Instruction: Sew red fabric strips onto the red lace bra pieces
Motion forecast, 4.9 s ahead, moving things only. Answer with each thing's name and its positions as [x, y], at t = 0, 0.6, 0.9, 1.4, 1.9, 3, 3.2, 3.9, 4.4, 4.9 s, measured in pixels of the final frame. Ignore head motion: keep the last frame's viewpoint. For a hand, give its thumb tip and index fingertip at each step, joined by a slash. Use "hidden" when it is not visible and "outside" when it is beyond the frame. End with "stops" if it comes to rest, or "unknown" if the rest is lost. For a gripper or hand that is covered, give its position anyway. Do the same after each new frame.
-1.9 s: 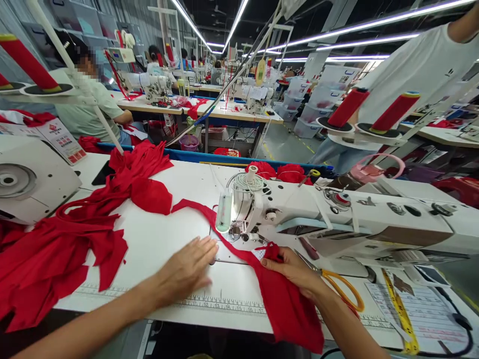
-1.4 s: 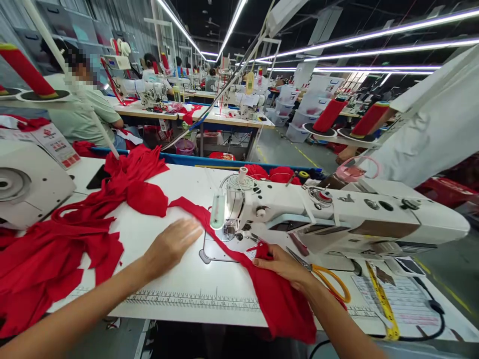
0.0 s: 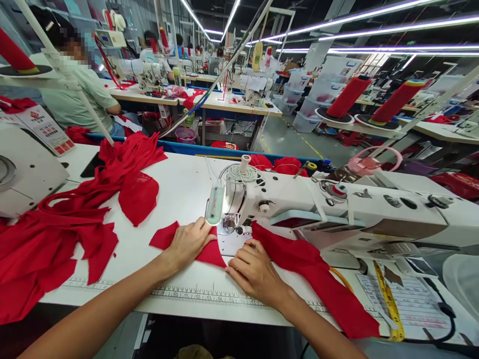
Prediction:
long red fabric strip with wide ends: [216, 256] [222, 258] [223, 250] [216, 245] [213, 241] [216, 238] [216, 238] [227, 249] [288, 250] [287, 250]
red lace bra cup piece: [138, 197] [138, 197] [138, 197] [138, 197] [142, 191] [225, 295] [219, 302] [189, 260] [198, 274] [192, 274]
left hand: [213, 233]/[211, 227] [214, 245]/[223, 237] [214, 240]/[226, 231] [195, 233]/[204, 225] [151, 204]/[145, 203] [216, 275]/[212, 255] [222, 278]/[223, 272] [212, 229]/[209, 233] [218, 234]/[215, 241] [216, 233]/[210, 239]
right hand: [228, 263]/[232, 269] [226, 242]/[221, 229] [231, 237]/[224, 235] [230, 241]/[223, 243] [228, 243]/[224, 248] [240, 268]/[232, 265] [232, 283]/[228, 251] [228, 242]/[221, 243] [227, 255]/[226, 255] [226, 254]/[223, 248]

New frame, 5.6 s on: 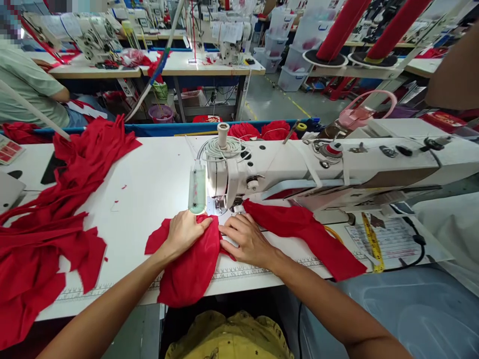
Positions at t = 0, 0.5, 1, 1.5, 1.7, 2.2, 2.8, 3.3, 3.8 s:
long red fabric strip with wide ends: [226, 250] [224, 250] [223, 244] [223, 239] [223, 237] [224, 234] [225, 234] [224, 235] [220, 234]
red lace bra cup piece: [192, 263] [192, 263] [187, 257] [188, 247] [189, 245] [190, 241] [191, 242] [189, 244] [187, 240]
left hand: [208, 217]/[204, 224] [208, 217]/[203, 222] [219, 236]/[219, 220] [216, 231]/[218, 218] [216, 229]/[221, 217] [217, 226]/[223, 213] [217, 225]/[222, 214] [217, 227]/[222, 216] [214, 233]/[217, 224]
right hand: [222, 236]/[219, 232] [228, 226]/[220, 225] [232, 227]/[217, 221] [234, 220]/[216, 209] [235, 218]/[222, 215] [234, 217]/[226, 219] [241, 207]/[233, 212] [239, 212]/[232, 215] [232, 221]/[223, 219]

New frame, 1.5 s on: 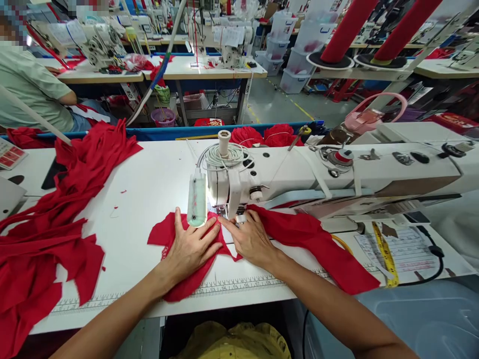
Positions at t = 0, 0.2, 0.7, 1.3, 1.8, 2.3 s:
right hand: [236, 229]/[218, 217] [237, 226]/[224, 223] [237, 225]/[228, 227] [243, 215]/[236, 220] [242, 220]/[235, 224] [234, 231]/[225, 228]

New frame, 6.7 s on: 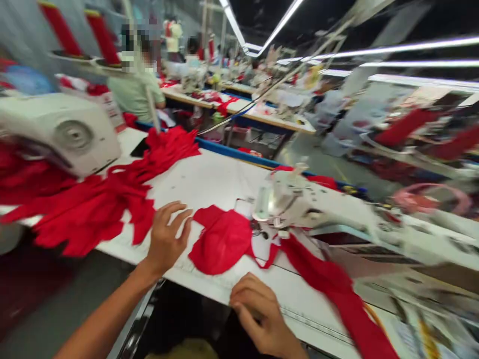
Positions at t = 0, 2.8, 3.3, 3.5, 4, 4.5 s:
long red fabric strip with wide ends: [268, 263] [268, 263] [268, 263] [268, 263] [268, 263] [291, 256]
red lace bra cup piece: [222, 241] [222, 241] [222, 241] [222, 241] [222, 241] [237, 231]

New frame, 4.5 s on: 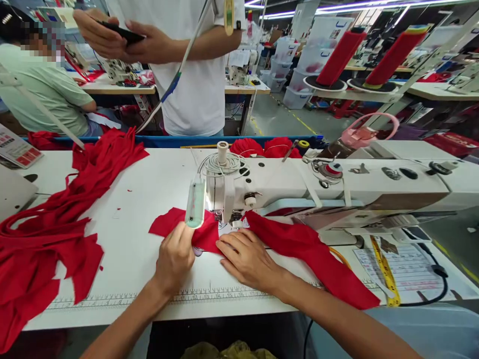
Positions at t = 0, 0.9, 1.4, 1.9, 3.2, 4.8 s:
long red fabric strip with wide ends: [263, 230] [263, 234] [266, 236] [265, 235] [243, 292] [227, 240]
red lace bra cup piece: [196, 236] [190, 239] [184, 241] [185, 232] [186, 231] [189, 227]
black smartphone: [122, 33] [122, 33] [122, 33] [122, 33] [122, 33] [127, 175]
left hand: [188, 236]/[200, 232] [207, 241]/[219, 238] [204, 243]/[219, 234] [206, 234]/[218, 231] [204, 239]/[218, 234] [133, 187]/[117, 176]

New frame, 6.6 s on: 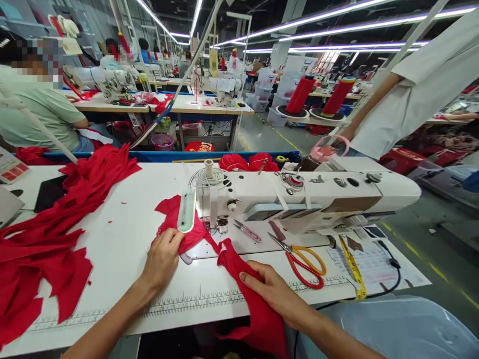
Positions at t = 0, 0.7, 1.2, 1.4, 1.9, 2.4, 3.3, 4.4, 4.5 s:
long red fabric strip with wide ends: [217, 247] [218, 250] [211, 245] [212, 244] [209, 242] [211, 242] [216, 258] [209, 264] [209, 265]
left hand: [169, 246]/[184, 240] [204, 259]/[209, 246] [189, 237]/[195, 234] [189, 242]/[201, 235] [193, 239]/[206, 239] [197, 244]/[209, 240] [191, 242]/[209, 237] [197, 237]/[207, 233] [196, 238]/[208, 237]
right hand: [241, 268]/[233, 273] [225, 256]/[219, 238] [215, 266]/[213, 259] [217, 267]/[210, 258] [215, 275]/[206, 259] [220, 277]/[211, 261] [230, 289]/[220, 276] [225, 262]/[207, 255] [225, 265]/[206, 258]

